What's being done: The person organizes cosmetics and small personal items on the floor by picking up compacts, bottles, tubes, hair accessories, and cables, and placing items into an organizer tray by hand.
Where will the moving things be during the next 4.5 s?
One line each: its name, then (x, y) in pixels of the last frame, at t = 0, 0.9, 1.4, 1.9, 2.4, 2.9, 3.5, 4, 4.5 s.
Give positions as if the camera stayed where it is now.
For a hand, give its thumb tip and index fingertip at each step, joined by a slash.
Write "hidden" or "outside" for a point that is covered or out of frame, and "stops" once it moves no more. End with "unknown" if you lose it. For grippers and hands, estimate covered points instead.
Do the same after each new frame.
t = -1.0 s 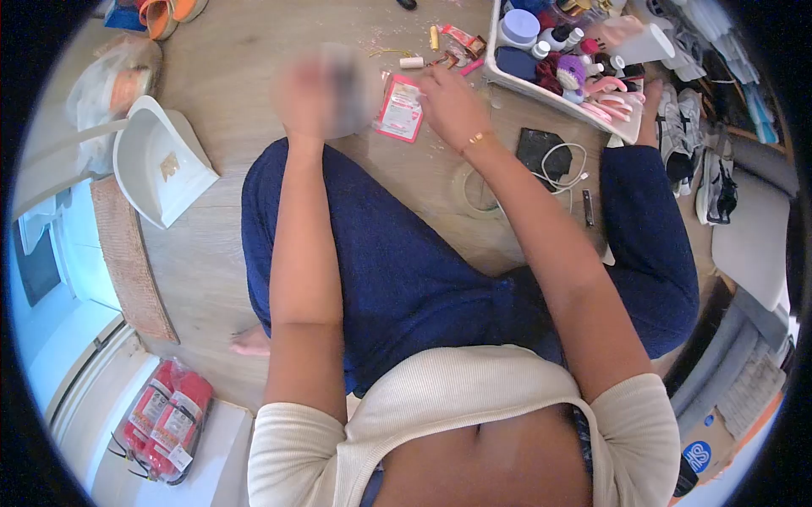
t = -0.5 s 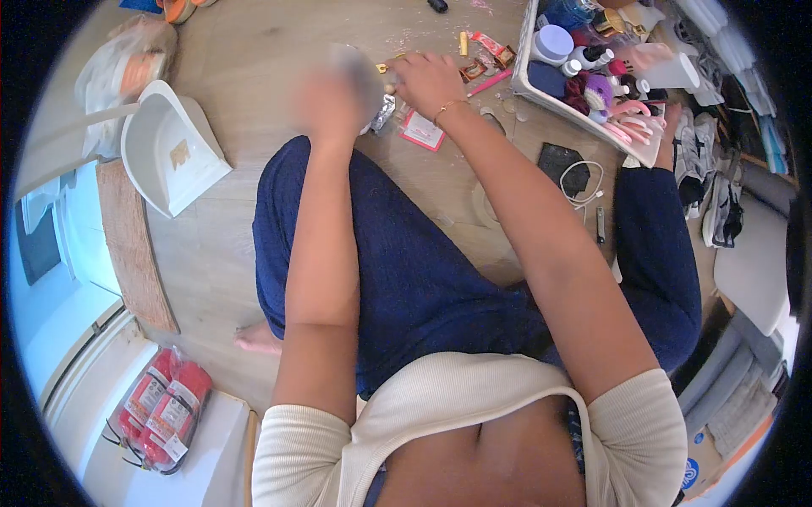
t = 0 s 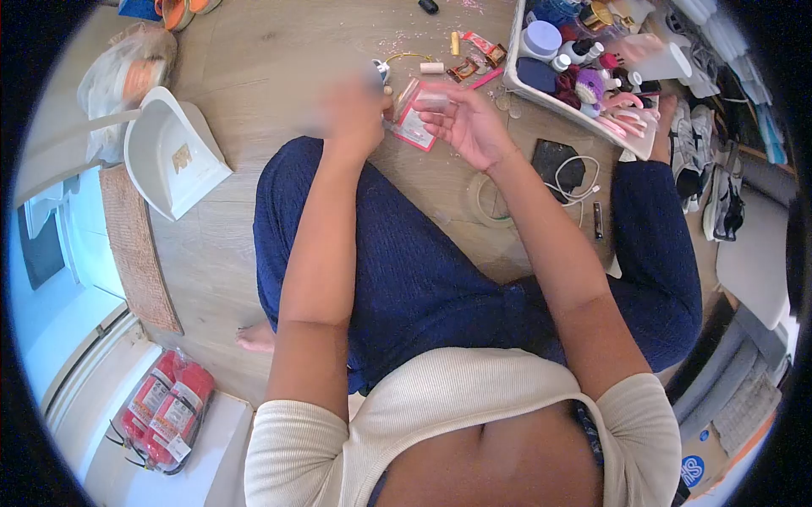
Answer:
small clear plastic container: (431, 101) (481, 171) (583, 115) (622, 57) (637, 80) (651, 102) (630, 124) (497, 155) (539, 130)
small clear plastic cap: hidden hidden hidden hidden hidden hidden (441, 106) (466, 124) (473, 109)
left hand: (378, 114)/(382, 115) (395, 73)/(413, 82) (408, 81)/(416, 93) (404, 77)/(412, 87) (402, 80)/(412, 89) (394, 75)/(409, 82) (436, 95)/(444, 89) (466, 120)/(473, 103) (468, 104)/(484, 101)
right hand: (448, 86)/(428, 87) (483, 172)/(477, 160) (588, 120)/(590, 104) (620, 63)/(624, 55) (598, 49)/(596, 44) (674, 88)/(664, 86) (649, 124)/(635, 117) (485, 155)/(487, 149) (528, 136)/(532, 112)

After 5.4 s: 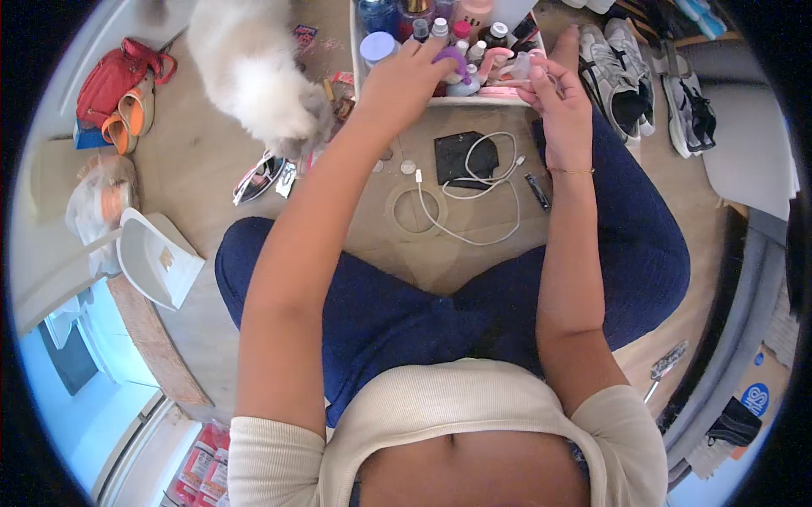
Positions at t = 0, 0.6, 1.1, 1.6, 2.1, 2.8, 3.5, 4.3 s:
white charging cable: (480, 185) (480, 185) (480, 185) (480, 185) (480, 185) (545, 187) (518, 161) (534, 162)
purple hair accessory: (452, 62) (460, 53) (435, 12) (454, 41) (450, 56) stops
small clear plastic container: (538, 63) (513, 76) (477, 66) hidden hidden hidden hidden hidden
left hand: (423, 80)/(452, 63) (442, 62)/(466, 50) (416, 30)/(432, 9) (438, 61)/(456, 43) (422, 91)/(447, 67) (514, 207)/(517, 158) (314, 128)/(308, 132) (506, 190)/(495, 200)
right hand: (536, 67)/(531, 62) (499, 72)/(496, 70) (460, 69)/(466, 54) (514, 55)/(500, 51) (532, 117)/(533, 109) (578, 202)/(568, 186) (618, 218)/(583, 235) (652, 177)/(627, 178)

